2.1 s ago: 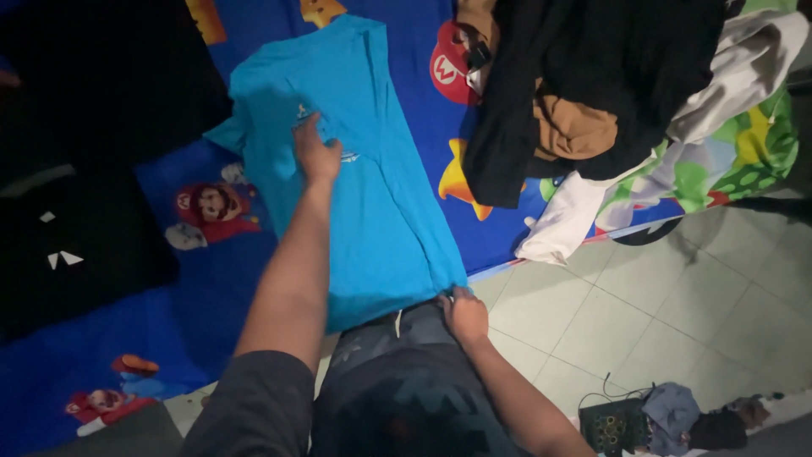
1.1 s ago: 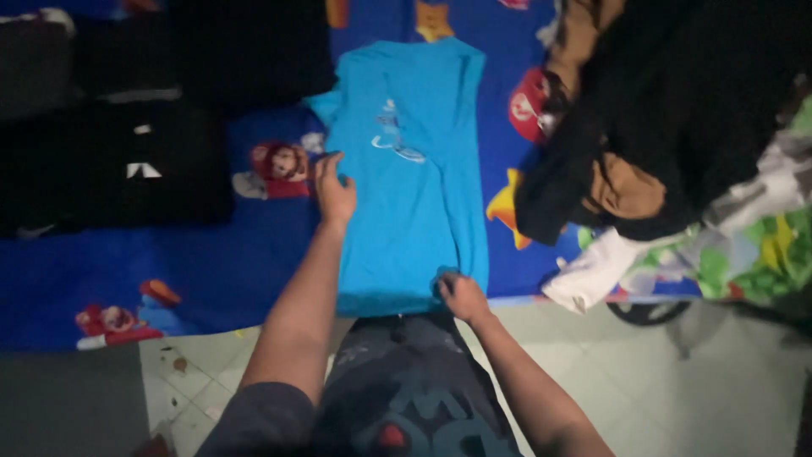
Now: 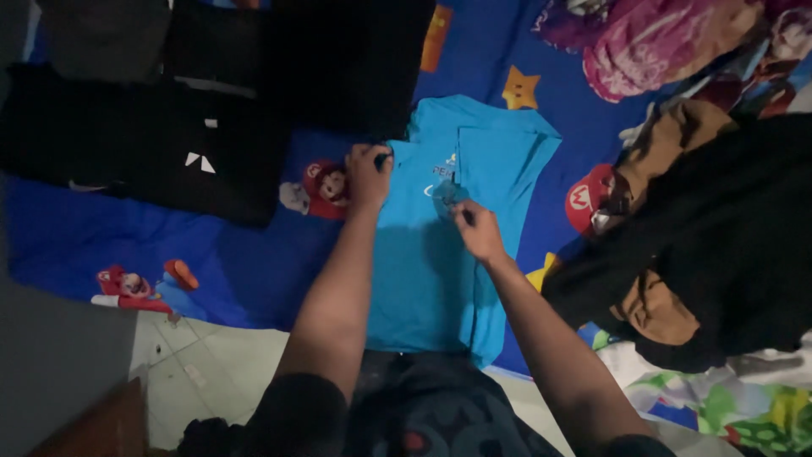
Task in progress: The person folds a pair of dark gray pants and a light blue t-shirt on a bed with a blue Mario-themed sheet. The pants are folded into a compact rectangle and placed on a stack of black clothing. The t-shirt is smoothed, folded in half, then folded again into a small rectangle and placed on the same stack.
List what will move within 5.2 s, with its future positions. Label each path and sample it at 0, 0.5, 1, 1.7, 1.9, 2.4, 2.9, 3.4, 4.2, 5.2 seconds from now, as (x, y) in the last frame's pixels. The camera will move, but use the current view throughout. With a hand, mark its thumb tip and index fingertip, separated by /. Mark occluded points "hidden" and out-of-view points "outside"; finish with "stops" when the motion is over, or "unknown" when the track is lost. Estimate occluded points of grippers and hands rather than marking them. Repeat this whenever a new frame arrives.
light blue t-shirt: (450, 228) (450, 238) (460, 253) (469, 245) (468, 244) (466, 244) (469, 237) (459, 242) (479, 246) (484, 237)
left hand: (388, 159)/(385, 157) (405, 184)/(398, 176) (491, 221)/(490, 204) (463, 177)/(488, 155) (465, 177)/(480, 148) (447, 138)/(444, 131) (441, 124)/(442, 115) (414, 261)/(396, 244) (401, 358)/(388, 338) (402, 357)/(388, 346)
right hand: (456, 213)/(452, 212) (473, 239)/(468, 236) (483, 223)/(485, 221) (502, 210)/(508, 199) (492, 228)/(518, 190) (512, 200)/(518, 198) (509, 186)/(532, 170) (473, 225)/(507, 207) (518, 203)/(521, 180) (507, 348)/(519, 346)

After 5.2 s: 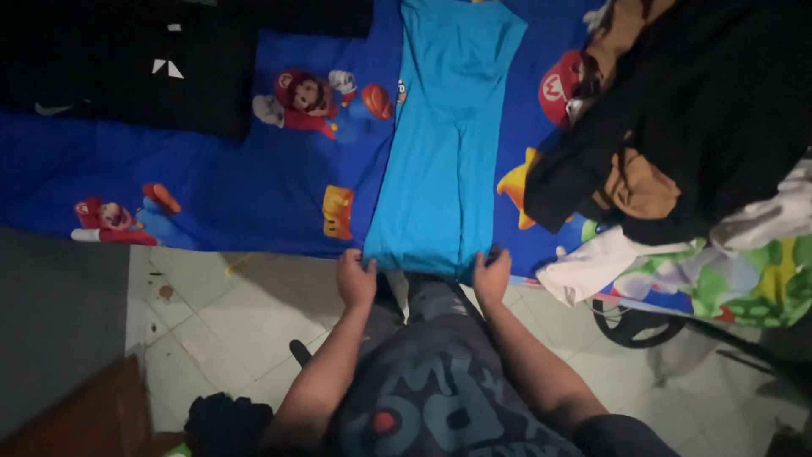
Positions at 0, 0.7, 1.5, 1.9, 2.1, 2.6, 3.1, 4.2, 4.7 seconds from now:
left hand: (375, 265)/(360, 254) (392, 255)/(378, 248) (400, 255)/(387, 256) (396, 249)/(378, 229) (389, 261)/(396, 251) (398, 256)/(393, 250) (390, 203)/(391, 196) (389, 197)/(373, 184) (370, 232)/(361, 232)
right hand: (479, 251)/(491, 248) (482, 261)/(485, 264) (489, 246)/(485, 251) (475, 256)/(484, 255) (484, 262)/(494, 245) (492, 262)/(488, 247) (489, 207)/(488, 206) (486, 214)/(499, 204) (493, 236)/(497, 236)

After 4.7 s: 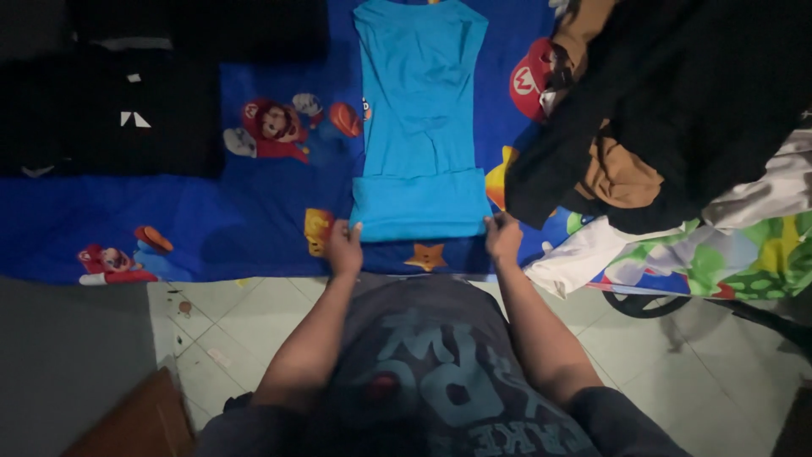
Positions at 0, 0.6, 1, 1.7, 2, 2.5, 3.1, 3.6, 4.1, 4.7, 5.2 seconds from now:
light blue t-shirt: (419, 124) (420, 125) (416, 121) (418, 124) (418, 127) (422, 116) (427, 98) (426, 111) (424, 113) (424, 100) (428, 98)
left hand: (361, 225)/(353, 226) (364, 208)/(348, 195) (366, 177)/(362, 173) (378, 205)/(373, 187) (387, 248)/(388, 216) (379, 203)/(377, 193) (377, 128)/(360, 115) (381, 176)/(368, 168) (363, 175)/(360, 172) (385, 169)/(378, 150) (385, 176)/(393, 166)
right hand: (487, 215)/(491, 215) (489, 212)/(496, 206) (477, 172)/(485, 171) (482, 218)/(488, 197) (480, 244)/(473, 212) (490, 192)/(487, 180) (498, 108)/(503, 98) (467, 165)/(482, 158) (490, 163)/(496, 155) (483, 168)/(488, 142) (481, 191)/(478, 150)

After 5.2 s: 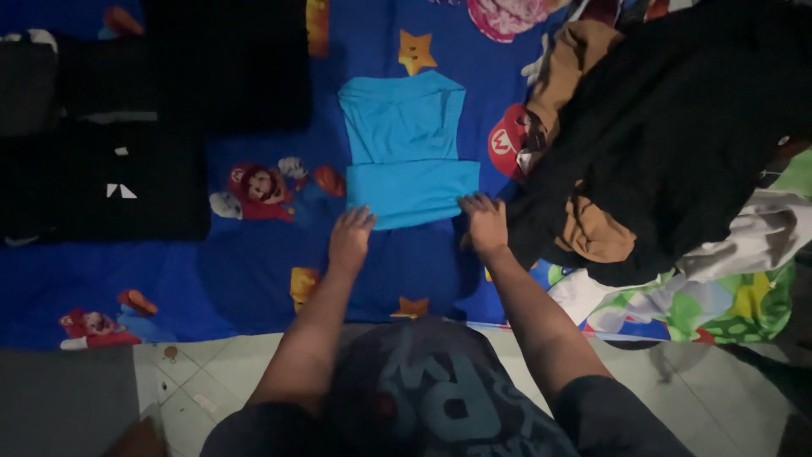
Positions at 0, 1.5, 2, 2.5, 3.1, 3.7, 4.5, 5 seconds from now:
light blue t-shirt: (407, 152) (410, 163) (408, 161) (409, 163) (413, 173) (520, 171) (439, 180) (446, 184)
left hand: (366, 230)/(375, 219) (360, 166)/(352, 165) (360, 153)/(353, 150) (366, 165)/(343, 153) (369, 165)/(370, 150) (432, 154)/(440, 138) (395, 205)/(374, 191) (388, 188)/(378, 177)
right hand: (462, 241)/(458, 202) (455, 155)/(464, 153) (463, 151)/(470, 147) (462, 153)/(475, 142) (445, 168)/(458, 162) (544, 190)/(562, 179) (490, 187)/(507, 170) (485, 177)/(493, 177)

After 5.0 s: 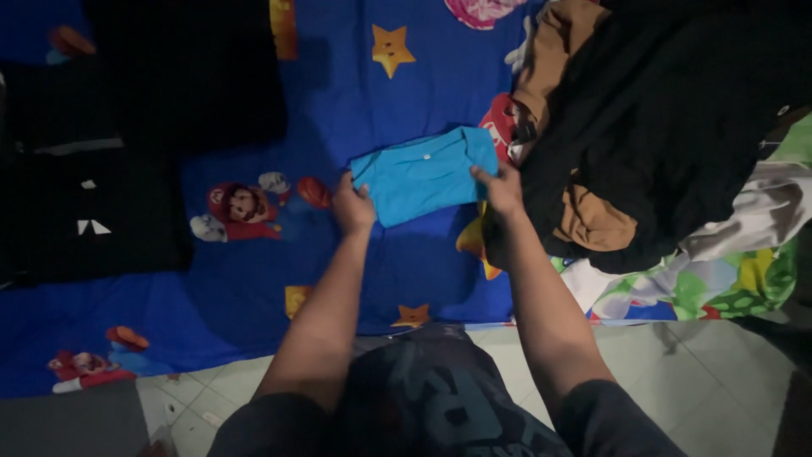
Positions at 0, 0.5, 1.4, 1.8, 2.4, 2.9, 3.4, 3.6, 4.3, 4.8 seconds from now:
light blue t-shirt: (424, 175) (394, 151) (350, 173) (360, 163) (360, 171) (361, 164) (367, 167) (378, 181) (392, 253) (334, 284)
left hand: (363, 184)/(352, 173) (335, 179)/(337, 166) (325, 200)/(303, 168) (345, 188)/(330, 176) (349, 185)/(332, 164) (369, 192)/(347, 152) (372, 197)/(329, 178) (374, 203)/(358, 188) (391, 265)/(357, 230) (323, 311)/(284, 283)
right hand: (464, 166)/(472, 164) (391, 199)/(391, 169) (360, 191)/(352, 176) (386, 170)/(393, 162) (387, 198)/(376, 143) (359, 177)/(360, 141) (374, 168)/(402, 132) (380, 177)/(402, 154) (387, 260)/(392, 243) (346, 280)/(352, 258)

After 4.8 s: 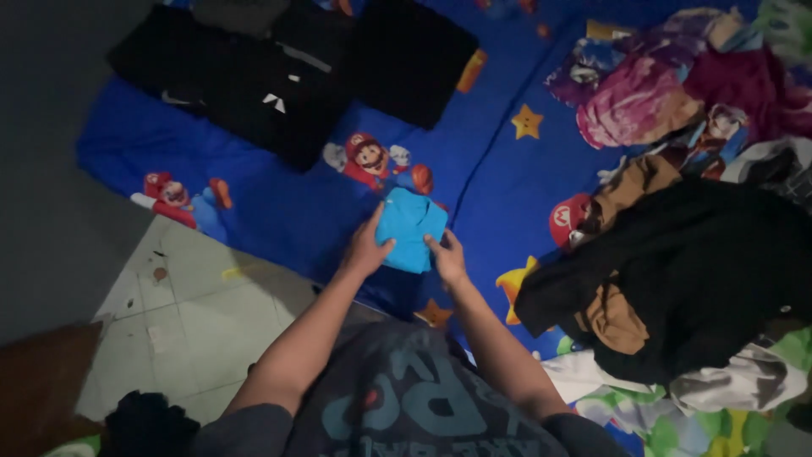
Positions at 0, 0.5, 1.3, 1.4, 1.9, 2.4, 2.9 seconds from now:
light blue t-shirt: (411, 230) (337, 235) (329, 212) (334, 210) (333, 189) (288, 64) outside
left hand: (393, 241)/(381, 203) (318, 257)/(307, 215) (314, 243)/(300, 204) (316, 238)/(303, 200) (314, 214)/(307, 177) (259, 78)/(254, 29) (258, 18)/outside
right hand: (421, 232)/(429, 224) (355, 235)/(364, 225) (359, 214)/(364, 196) (362, 209)/(367, 191) (359, 201)/(362, 177) (313, 88)/(323, 59) (263, 23)/outside

